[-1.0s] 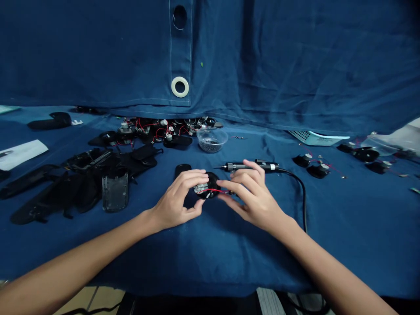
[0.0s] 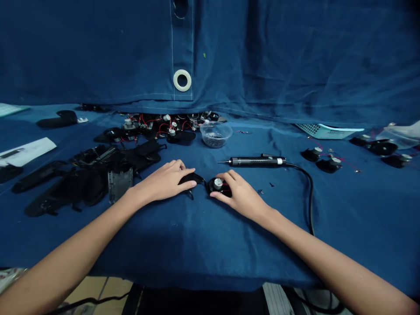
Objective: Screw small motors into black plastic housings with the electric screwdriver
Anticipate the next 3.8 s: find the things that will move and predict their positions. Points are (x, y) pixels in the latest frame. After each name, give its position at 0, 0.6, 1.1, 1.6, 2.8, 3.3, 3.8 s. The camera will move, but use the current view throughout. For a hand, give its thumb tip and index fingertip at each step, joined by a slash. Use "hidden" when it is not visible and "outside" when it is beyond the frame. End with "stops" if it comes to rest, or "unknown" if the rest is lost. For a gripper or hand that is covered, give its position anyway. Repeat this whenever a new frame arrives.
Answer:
oblong black plastic housing: (188, 179) (193, 184) (198, 183) (202, 181) (204, 182) (198, 173) (207, 181)
left hand: (194, 183)/(196, 169) (197, 195)/(199, 172) (199, 193)/(205, 173) (203, 194)/(207, 185) (202, 194)/(210, 185) (199, 188)/(205, 178) (203, 195)/(210, 184)
right hand: (212, 195)/(215, 180) (213, 193)/(213, 174) (218, 187)/(214, 179) stops

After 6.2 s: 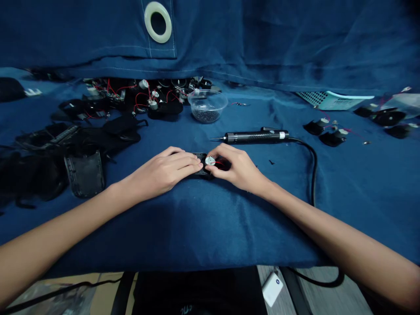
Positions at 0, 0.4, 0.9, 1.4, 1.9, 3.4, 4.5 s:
left hand: (191, 172)/(204, 168) (191, 173)/(204, 169) (191, 173)/(203, 168) (191, 175)/(199, 173) (189, 175)/(198, 176) (188, 177)/(198, 177) (185, 179)/(197, 179)
right hand: (208, 167)/(209, 162) (208, 175)/(206, 158) (206, 182)/(201, 154) (207, 169)/(208, 162) (208, 172)/(209, 165) (209, 184)/(204, 156) (206, 187)/(201, 160)

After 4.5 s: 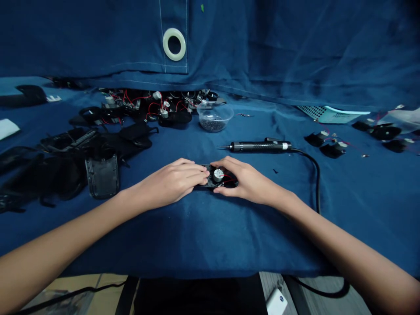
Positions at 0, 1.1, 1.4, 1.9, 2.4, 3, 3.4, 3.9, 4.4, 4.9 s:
small motor on black base with red wire: (219, 175) (197, 171) stops
oblong black plastic housing: (205, 178) (218, 179) (215, 175) stops
black corded electric screwdriver: (259, 147) (260, 141) (283, 136) (330, 116) (313, 120) (320, 121) (301, 130) (285, 135) (281, 137) (269, 142)
left hand: (196, 183)/(207, 184) (200, 176)/(202, 174) (210, 149)/(205, 148) (210, 126)/(210, 121) (209, 120)/(212, 120) (228, 111)/(230, 113) (209, 135)/(209, 131) (211, 140)/(211, 139) (209, 141)/(209, 139) (212, 150)/(212, 129)
right hand: (216, 191)/(210, 166) (253, 135)/(249, 141) (279, 126)/(274, 138) (324, 109)/(320, 122) (301, 115)/(296, 129) (307, 113)/(296, 125) (299, 118)/(285, 136) (287, 124)/(274, 141) (280, 126)/(270, 145) (272, 131)/(267, 149)

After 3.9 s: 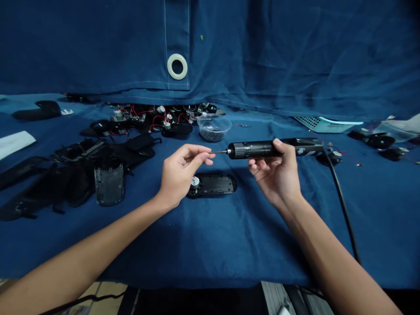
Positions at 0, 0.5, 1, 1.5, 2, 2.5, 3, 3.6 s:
small motor on black base with red wire: (195, 183) (195, 183) (195, 183) (195, 183) (194, 182) (194, 183) (208, 184) (208, 186)
oblong black plastic housing: (214, 185) (214, 185) (214, 185) (214, 185) (214, 185) (215, 184) (229, 188) (229, 188)
black corded electric screwdriver: (274, 149) (271, 150) (262, 154) (258, 156) (320, 140) (316, 143) (308, 114) (270, 118)
tiny screw: (213, 153) (210, 153) (208, 153) (208, 156) (240, 139) (234, 151) (227, 156) hidden
left hand: (208, 153)/(209, 152) (207, 154)/(207, 152) (210, 161)/(209, 143) (204, 156)/(205, 158) (197, 191)/(201, 162) (199, 198)/(204, 173) (211, 201)/(215, 177) (211, 203)/(212, 178)
right hand: (276, 138)/(266, 153) (270, 140)/(263, 157) (264, 144)/(260, 160) (260, 145)/(253, 160) (329, 132)/(305, 133) (317, 136)/(299, 137) (315, 106)/(305, 110) (247, 128)/(247, 138)

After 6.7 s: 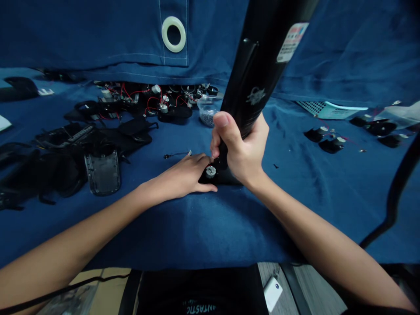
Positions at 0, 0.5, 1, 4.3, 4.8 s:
black corded electric screwdriver: (256, 79) (256, 79) (256, 80) hidden (264, 82)

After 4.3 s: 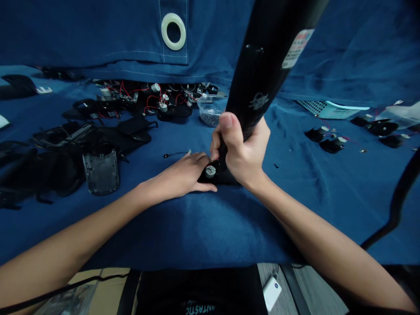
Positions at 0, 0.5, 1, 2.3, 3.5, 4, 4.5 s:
small motor on black base with red wire: (211, 171) (210, 171) (211, 171) (188, 140) (189, 140) (175, 116) (176, 103)
oblong black plastic housing: (226, 177) (231, 176) (233, 177) (213, 141) (216, 129) (193, 119) (190, 106)
black corded electric screwdriver: hidden (266, 80) (273, 80) (244, 129) stops
blue curtain with white eyelet: (213, 34) (213, 34) (213, 34) (213, 34) (213, 34) outside outside
left hand: (217, 190)/(217, 161) (217, 189)/(219, 161) (216, 189)/(216, 169) (185, 134)/(188, 132) (190, 130)/(198, 135) (181, 125)/(177, 115) (182, 111)/(176, 101)

